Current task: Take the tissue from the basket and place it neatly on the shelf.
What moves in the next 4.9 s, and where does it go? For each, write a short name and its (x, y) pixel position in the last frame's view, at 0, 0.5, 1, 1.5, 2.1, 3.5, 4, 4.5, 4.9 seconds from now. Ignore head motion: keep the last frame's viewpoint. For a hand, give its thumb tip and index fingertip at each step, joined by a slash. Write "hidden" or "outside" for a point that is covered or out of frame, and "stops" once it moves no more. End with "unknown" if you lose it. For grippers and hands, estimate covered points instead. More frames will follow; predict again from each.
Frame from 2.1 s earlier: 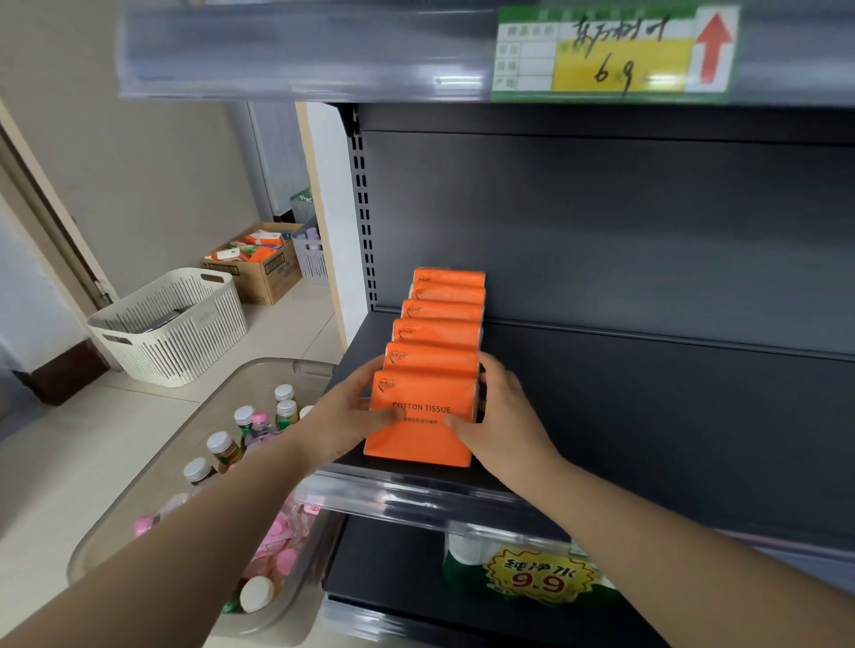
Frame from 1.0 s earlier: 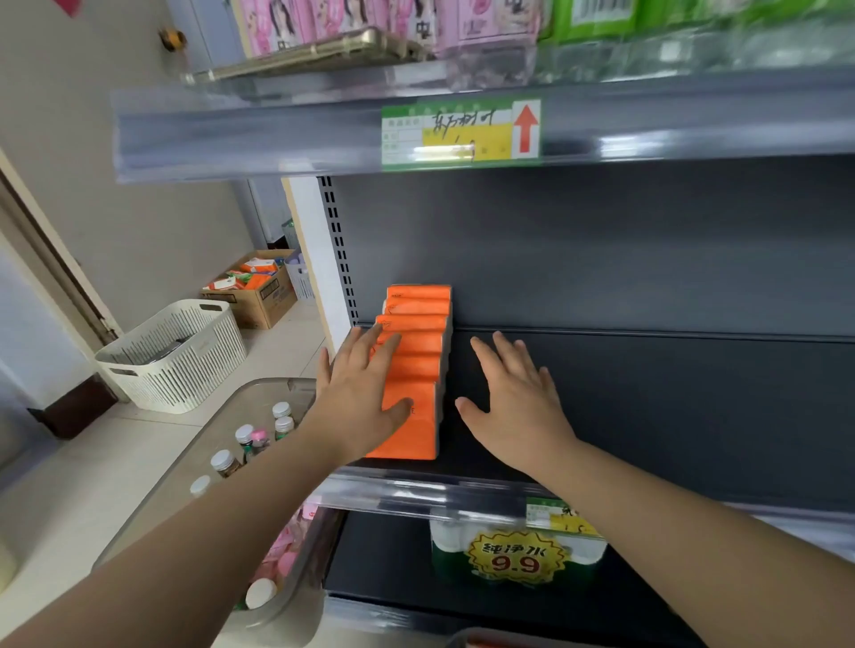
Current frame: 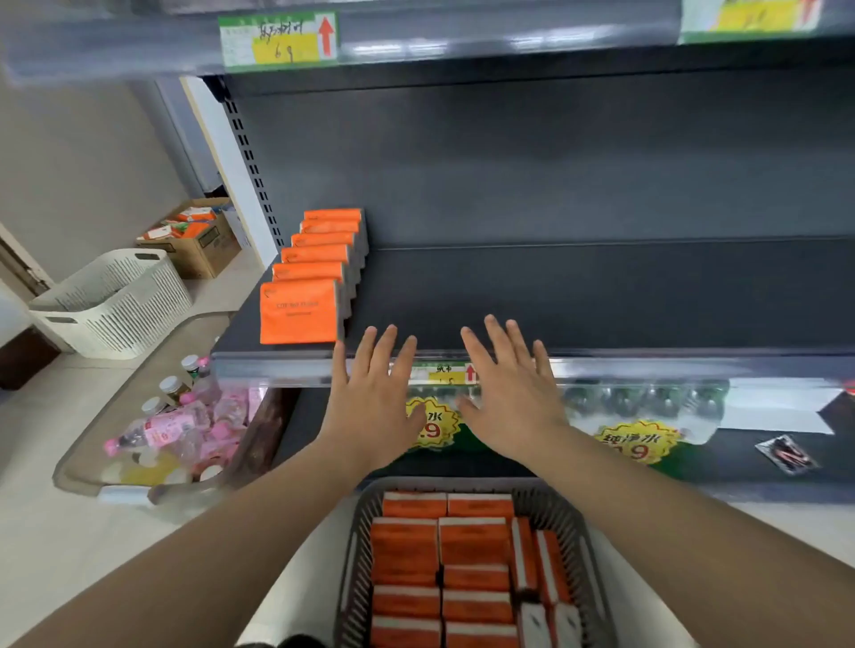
orange tissue pack: (405, 542) (405, 542) (405, 542) (405, 542) (414, 555) (394, 486) (389, 408) (386, 320) (390, 279)
orange tissue pack: (474, 541) (474, 541) (474, 541) (474, 541) (470, 548) (459, 503) (450, 417) (440, 325) (439, 282)
left hand: (427, 397)/(411, 328) (444, 508)/(427, 433) (439, 568)/(420, 497) (421, 568)/(406, 514) (408, 559)/(404, 524) (411, 440)/(398, 426) (405, 348)/(413, 369) (426, 302)/(396, 271) (425, 257)/(414, 253)
right hand: (452, 390)/(466, 319) (479, 513)/(488, 433) (491, 569)/(493, 496) (484, 568)/(487, 511) (490, 553)/(485, 529) (477, 465)/(470, 454) (472, 377)/(471, 378) (462, 284)/(467, 266) (446, 263)/(450, 258)

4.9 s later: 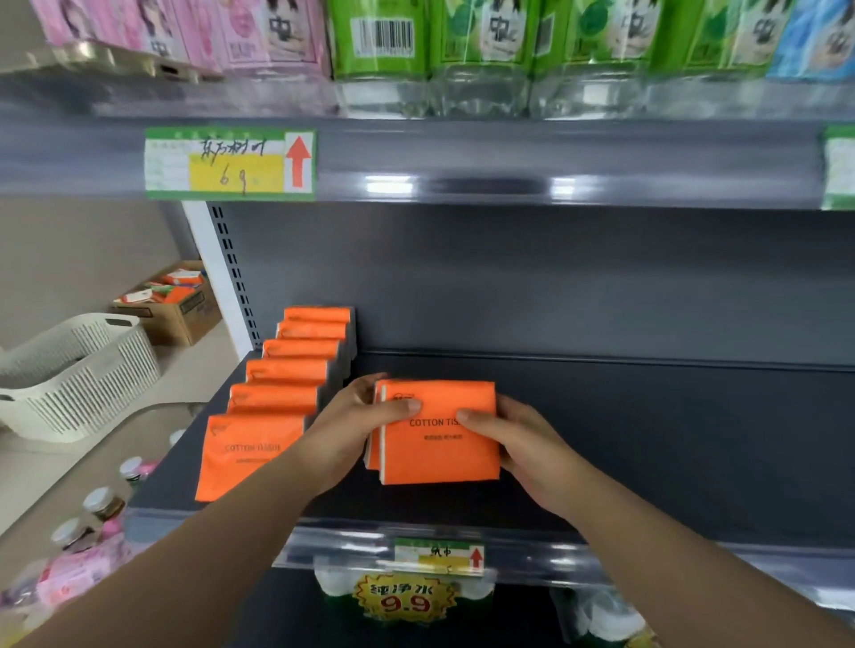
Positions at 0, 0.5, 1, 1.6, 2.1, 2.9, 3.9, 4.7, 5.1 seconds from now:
orange tissue pack: (375, 430) (387, 371) (424, 318) stops
orange tissue pack: (440, 432) (436, 385) (428, 355) stops
left hand: (423, 409)/(409, 383) (420, 359)/(409, 341) (411, 330)/(403, 322) (414, 331)/(412, 317) (413, 333)/(403, 324) (408, 342)/(400, 315) (418, 388)/(401, 314) outside/(429, 531) outside
right hand: (451, 413)/(454, 396) (441, 372)/(445, 353) (434, 345)/(443, 320) (440, 351)/(442, 320) (440, 350)/(442, 329) (441, 344)/(459, 307) (447, 391)/(470, 323) outside/(526, 530) outside

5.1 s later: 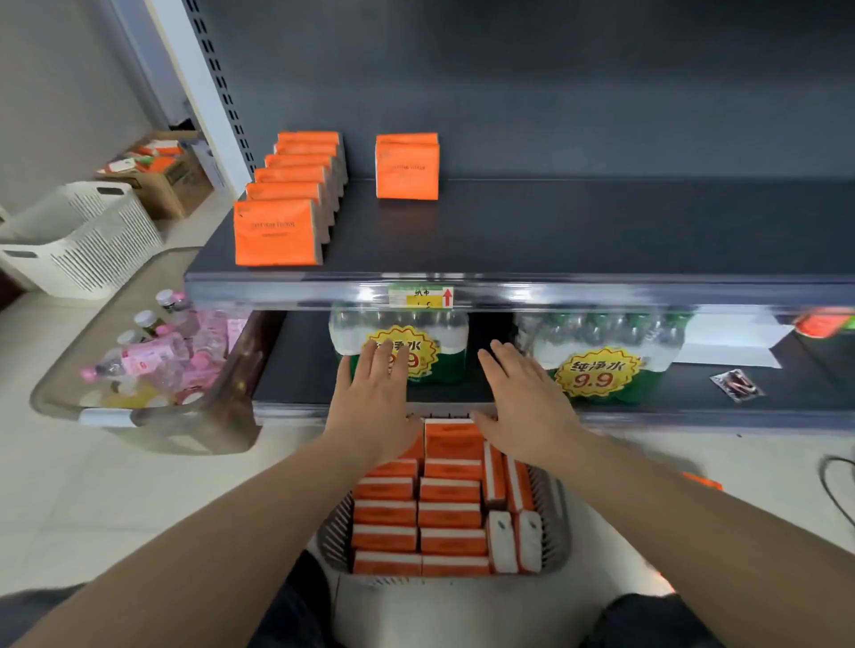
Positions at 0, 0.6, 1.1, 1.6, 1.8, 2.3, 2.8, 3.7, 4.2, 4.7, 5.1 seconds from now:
orange tissue pack: (407, 444) (407, 444) (407, 444) (398, 443) (396, 441) (391, 430) (379, 381) (403, 213) (403, 164) (406, 151) (406, 157)
orange tissue pack: (454, 440) (454, 440) (454, 440) (453, 439) (458, 438) (456, 435) (440, 397) (410, 261) (408, 206) (408, 185) (407, 188)
left hand: (424, 408)/(406, 337) (395, 465)/(385, 424) (380, 439)/(383, 417) (380, 441)/(376, 426) (380, 440)/(375, 423) (378, 419)/(373, 413) (381, 352)/(378, 345) (388, 215)/(374, 201) (387, 171)/(389, 183) (390, 159)/(391, 156) (390, 154)/(381, 159)
right hand: (468, 405)/(480, 339) (466, 459)/(470, 423) (474, 438)/(475, 416) (477, 436)/(474, 424) (480, 432)/(479, 424) (482, 420)/(480, 413) (469, 368)/(463, 366) (446, 229)/(443, 228) (420, 189)/(422, 183) (419, 174)/(420, 161) (416, 173)/(419, 163)

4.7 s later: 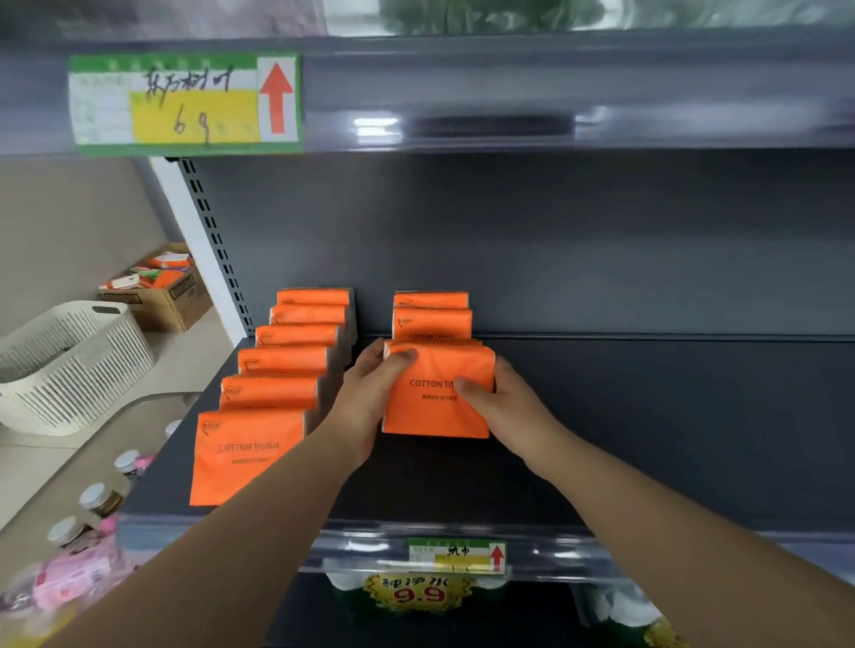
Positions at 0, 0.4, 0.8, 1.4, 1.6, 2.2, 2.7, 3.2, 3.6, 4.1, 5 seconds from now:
left hand: (414, 352)/(414, 342) (412, 336)/(400, 329) (405, 339)/(397, 328) (408, 346)/(399, 334) (406, 351)/(381, 332) (413, 337)/(376, 310) (430, 364)/(403, 310) (463, 452)/(430, 367) (488, 577)/(442, 464) outside outside
right hand: (453, 373)/(456, 360) (446, 359)/(448, 340) (444, 358)/(450, 333) (444, 366)/(457, 338) (446, 372)/(465, 338) (449, 357)/(482, 303) (471, 376)/(499, 309) (508, 444)/(537, 358) (527, 566)/(565, 447) outside outside

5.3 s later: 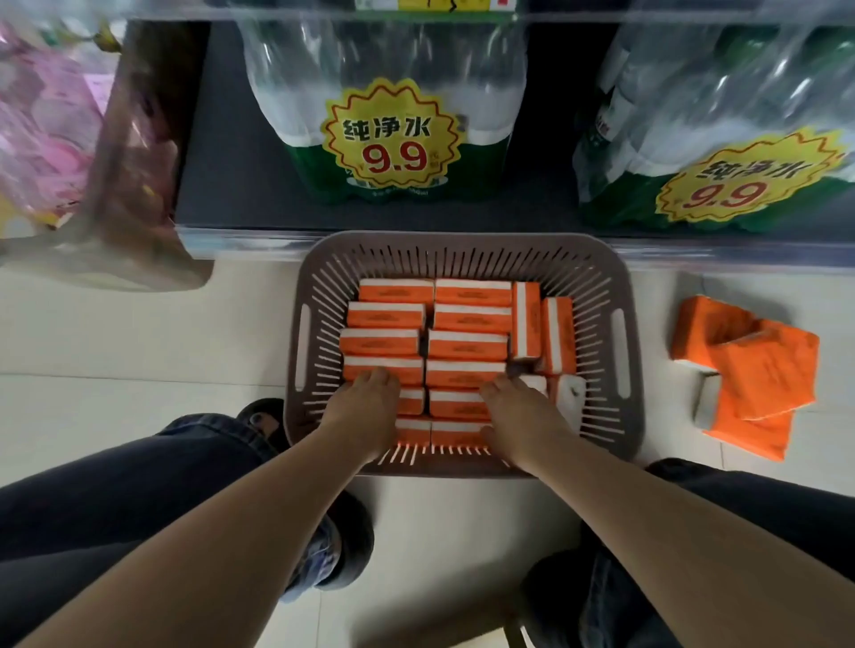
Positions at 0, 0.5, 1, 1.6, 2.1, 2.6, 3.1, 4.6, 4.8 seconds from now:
orange tissue pack: (401, 402) (401, 402) (395, 391) (385, 388) (383, 364) (385, 292) (326, 208) outside outside
orange tissue pack: (461, 405) (461, 405) (457, 394) (472, 384) (500, 367) (533, 341) (562, 195) outside outside
left hand: (398, 419)/(399, 377) (393, 412)/(391, 378) (386, 412)/(387, 377) (373, 385)/(373, 364) (368, 345)/(369, 305) (391, 238)/(401, 215) (377, 32)/(365, 55) outside outside
right hand: (480, 418)/(474, 380) (482, 419)/(469, 388) (482, 413)/(472, 387) (496, 384)/(487, 358) (521, 354)/(501, 321) (546, 283)/(520, 239) (564, 60)/outside outside outside

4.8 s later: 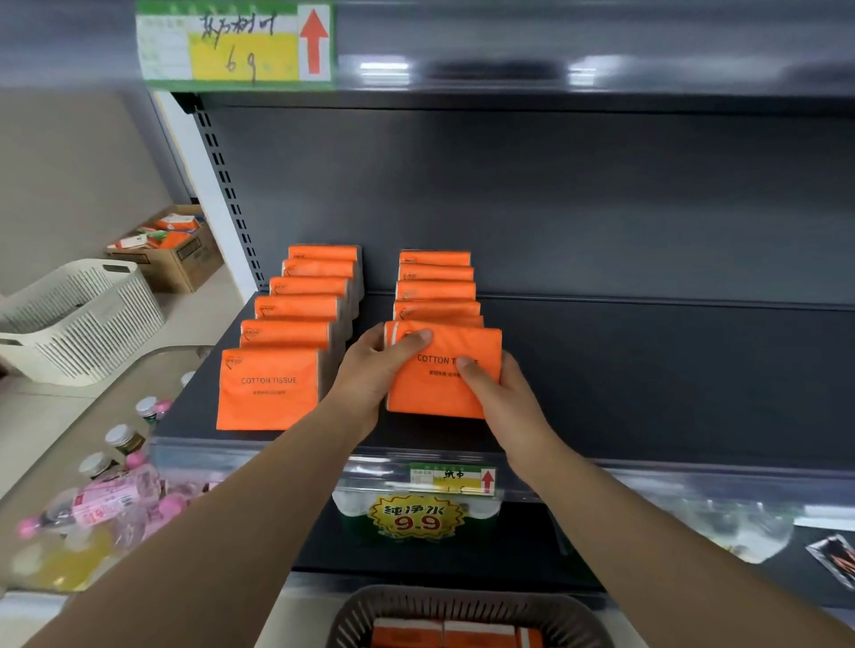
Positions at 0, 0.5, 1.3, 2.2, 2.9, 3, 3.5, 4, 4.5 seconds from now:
orange tissue pack: (445, 370) (439, 384) (432, 390) stops
left hand: (430, 335)/(420, 328) (420, 351)/(407, 330) (416, 367)/(412, 332) (418, 361)/(403, 303) (456, 406)/(436, 307) (462, 429)/(443, 326) (476, 599)/(454, 480) outside/(436, 623) outside
right hand: (460, 350)/(469, 339) (449, 365)/(466, 345) (452, 384)/(457, 347) (464, 363)/(500, 309) (506, 413)/(552, 319) (513, 433)/(559, 334) (530, 603)/(570, 477) outside/(527, 625) outside

